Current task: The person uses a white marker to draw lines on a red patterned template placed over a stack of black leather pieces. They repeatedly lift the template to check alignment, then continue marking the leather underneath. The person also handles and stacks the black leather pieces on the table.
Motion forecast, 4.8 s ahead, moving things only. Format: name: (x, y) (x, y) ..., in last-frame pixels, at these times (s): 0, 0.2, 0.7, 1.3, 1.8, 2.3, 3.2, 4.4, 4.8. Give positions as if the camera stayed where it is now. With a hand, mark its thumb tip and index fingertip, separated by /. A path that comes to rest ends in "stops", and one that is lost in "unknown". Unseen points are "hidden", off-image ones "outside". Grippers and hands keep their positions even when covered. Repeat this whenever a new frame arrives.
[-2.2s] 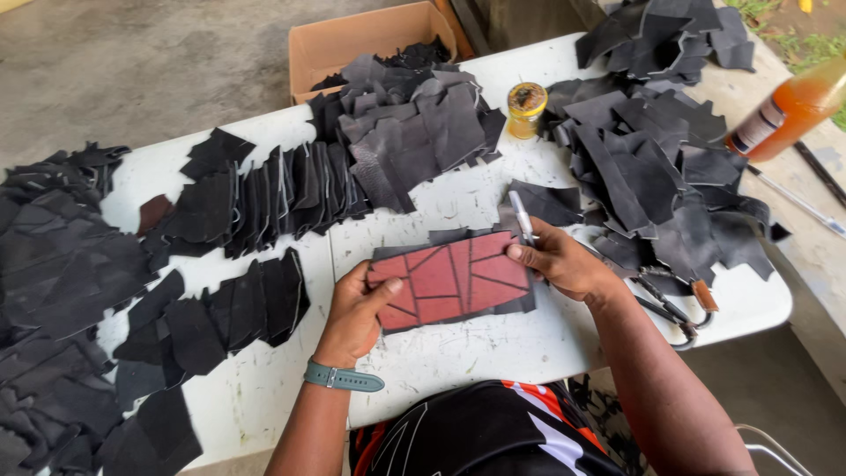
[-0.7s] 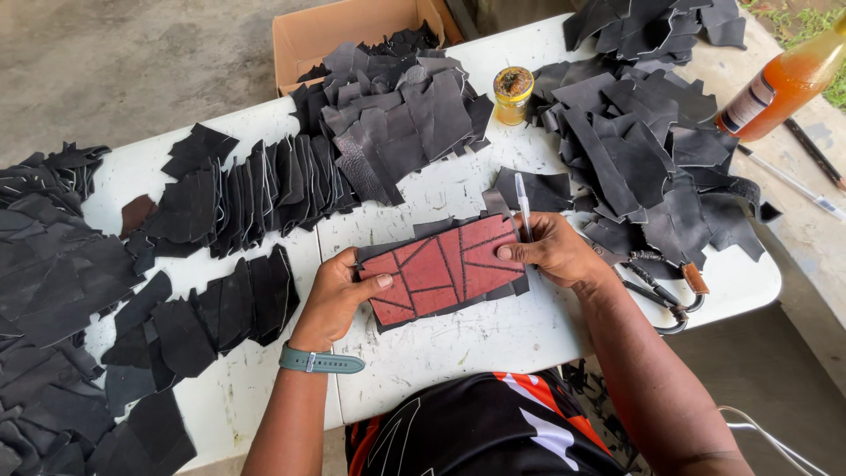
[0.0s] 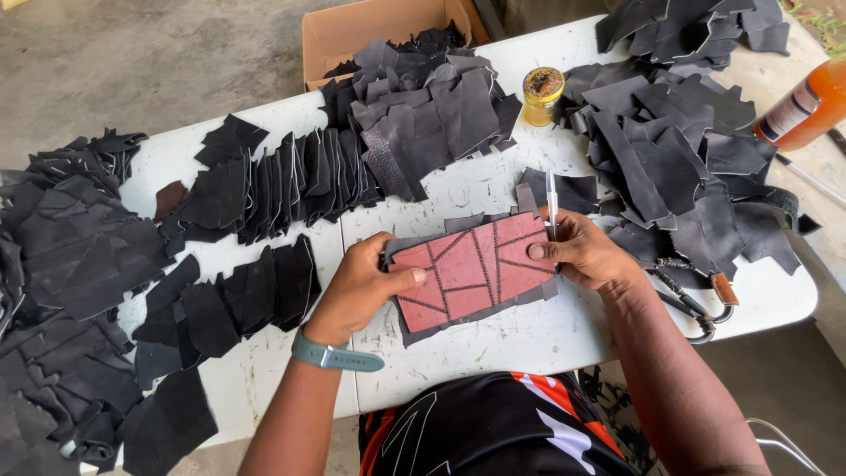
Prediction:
red patterned template: (473, 270) (475, 269) (471, 269) (472, 278) (476, 278) (460, 282) (462, 284) (459, 287) (465, 283)
black leather patchwork panel: (472, 274) (474, 273) (470, 271) (473, 281) (476, 277) (461, 284) stops
white marker pen: (551, 205) (550, 204) (552, 206) (545, 220) (565, 232) (523, 220) (394, 266) (377, 248) (371, 287)
left hand: (422, 275)/(416, 255) (421, 268)/(419, 248) (421, 276)/(421, 251) (420, 282)/(413, 251) (419, 284)/(410, 254) (410, 288)/(392, 251) (502, 342)/(465, 295) (501, 339)/(461, 289) (504, 342)/(465, 303)
right hand: (534, 251)/(523, 226) (531, 249)/(521, 227) (531, 254)/(521, 228) (522, 268)/(523, 224) (534, 277)/(537, 226) (511, 277)/(534, 217) (387, 292)/(383, 282) (372, 273)/(380, 265) (378, 319)/(391, 306)

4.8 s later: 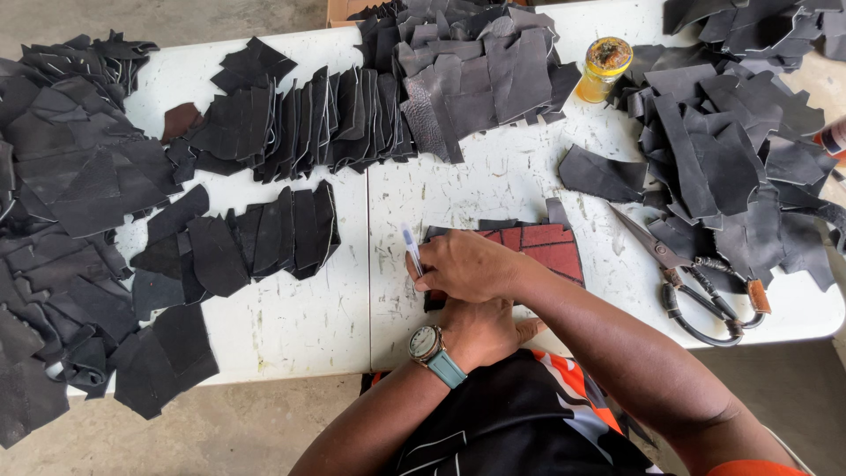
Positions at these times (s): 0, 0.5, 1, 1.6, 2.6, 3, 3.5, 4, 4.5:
white marker pen: (414, 253) (418, 241) (419, 206) (418, 240) (429, 205) (429, 205) (432, 206) (456, 197) (576, 180)
left hand: (544, 327)/(504, 281) (541, 326)/(504, 273) (541, 324)/(508, 268) (544, 321)/(511, 271) (550, 328)/(521, 257) (551, 327)/(522, 260) (549, 325)/(519, 263) (555, 328)/(542, 256) (537, 298)/(538, 262)
right hand: (419, 286)/(432, 275) (421, 283)/(424, 269) (436, 247)/(422, 232) (422, 276)/(434, 267) (430, 235)/(432, 227) (429, 235)/(434, 227) (428, 235)/(432, 227) (447, 224)/(448, 219) (551, 217)/(554, 212)

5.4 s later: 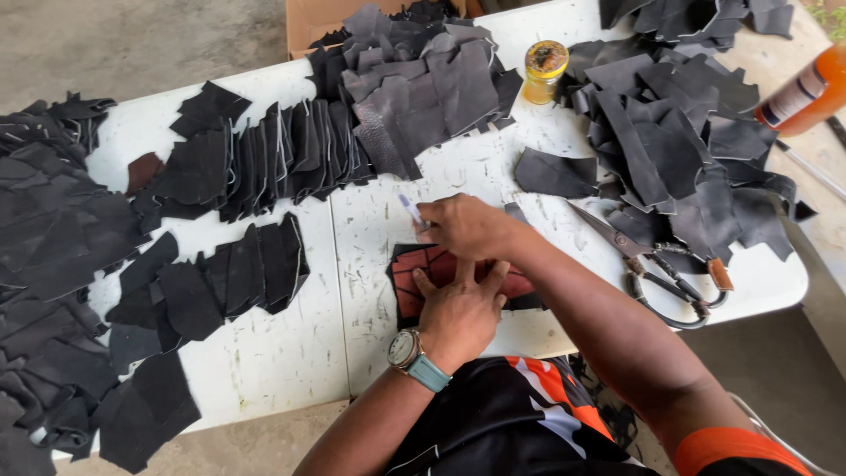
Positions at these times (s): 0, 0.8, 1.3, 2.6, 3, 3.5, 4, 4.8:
white marker pen: (415, 216) (535, 190) (539, 186) (450, 209) (558, 184) (544, 183) (392, 212) (542, 189)
left hand: (503, 302)/(502, 258) (514, 294)/(516, 253) (518, 297)/(519, 256) (529, 299)/(520, 255) (530, 299)/(521, 251) (529, 299)/(520, 254) (527, 291)/(512, 270) (528, 297)/(520, 251)
right hand: (426, 238)/(430, 229) (514, 222)/(516, 216) (529, 219)/(530, 215) (443, 241)/(447, 236) (530, 220)/(530, 218) (528, 217)/(529, 215) (399, 246)/(394, 243) (520, 222)/(522, 217)

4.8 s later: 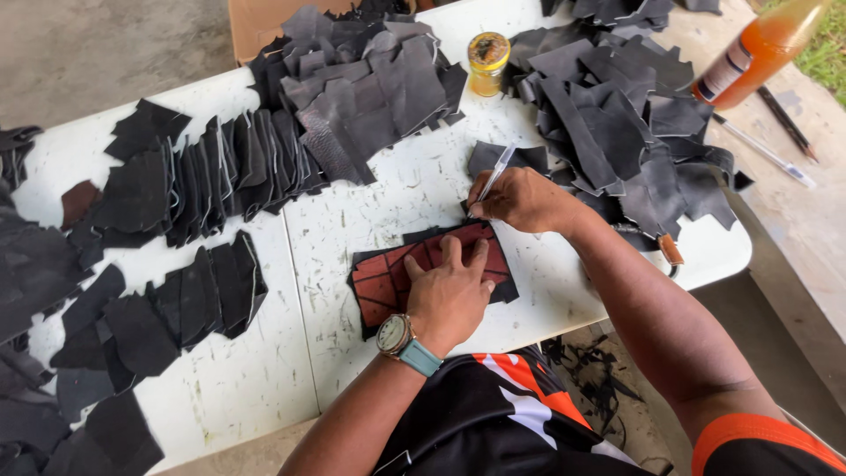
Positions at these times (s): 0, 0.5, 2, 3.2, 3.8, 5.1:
white marker pen: (493, 176) (497, 174) (502, 176) (523, 200) (537, 229) (514, 251)
left hand: (490, 285)/(479, 240) (493, 286)/(481, 240) (493, 284)/(480, 238) (493, 286)/(480, 240) (493, 286)/(481, 238) (476, 282)/(485, 256)
right hand: (474, 211)/(476, 206) (486, 208)/(488, 201) (491, 210)/(494, 200) (505, 222)/(501, 213) (521, 260)/(521, 251) (502, 280)/(492, 273)

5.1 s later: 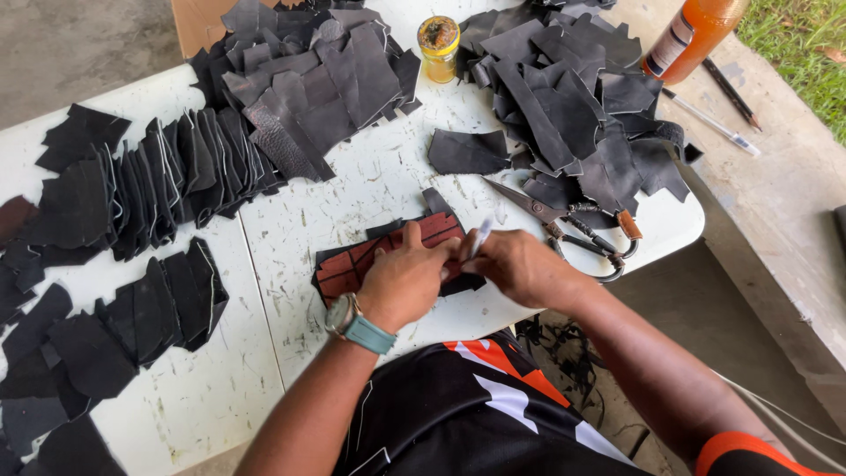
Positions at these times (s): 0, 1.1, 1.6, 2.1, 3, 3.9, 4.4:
white marker pen: (478, 239) (451, 251) (401, 305) (379, 321) (388, 291) (375, 308) (406, 292)
left hand: (443, 273)/(452, 246) (381, 286)/(427, 254) (374, 302)/(431, 259) (398, 308)/(422, 260) (366, 312)/(417, 261) (370, 295)/(422, 262) (377, 307)/(422, 259)
right hand: (468, 270)/(457, 263) (438, 285)/(438, 273) (384, 334)/(373, 329) (368, 339)/(359, 329) (371, 321)/(372, 313) (349, 334)/(349, 325) (373, 322)/(371, 313)

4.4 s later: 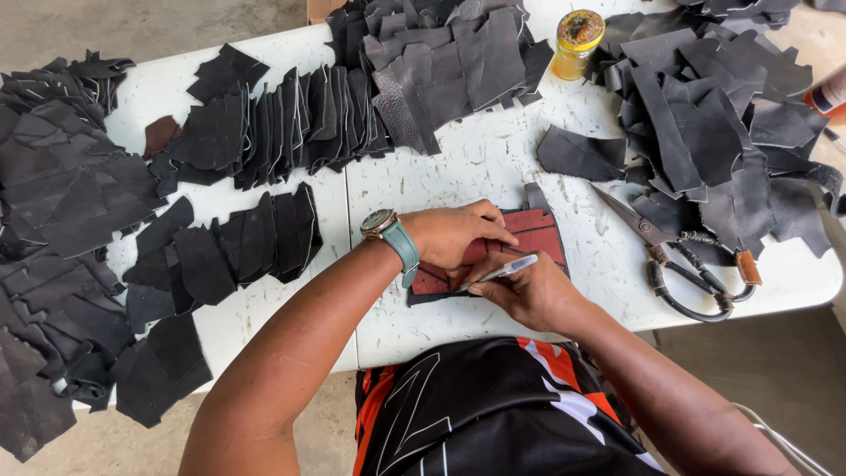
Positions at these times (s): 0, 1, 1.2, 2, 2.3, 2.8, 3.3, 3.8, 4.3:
white marker pen: (502, 271) (605, 234) (607, 231) (404, 231) (385, 240) (386, 235) (382, 233) (402, 187) (408, 191)
left hand: (461, 280)/(516, 244) (442, 259)/(510, 245) (439, 261)/(507, 247) (542, 311)/(511, 256) (550, 320)/(514, 268) (552, 314)/(513, 269) (554, 315)/(517, 275) (549, 318)/(520, 259) (547, 315)/(518, 255)
right hand: (465, 291)/(464, 283) (575, 263)/(578, 257) (577, 260)/(582, 255) (399, 259)/(399, 253) (389, 263)/(390, 258) (388, 264)/(394, 257) (388, 260)/(396, 253) (400, 212)/(402, 210) (403, 212)/(406, 210)

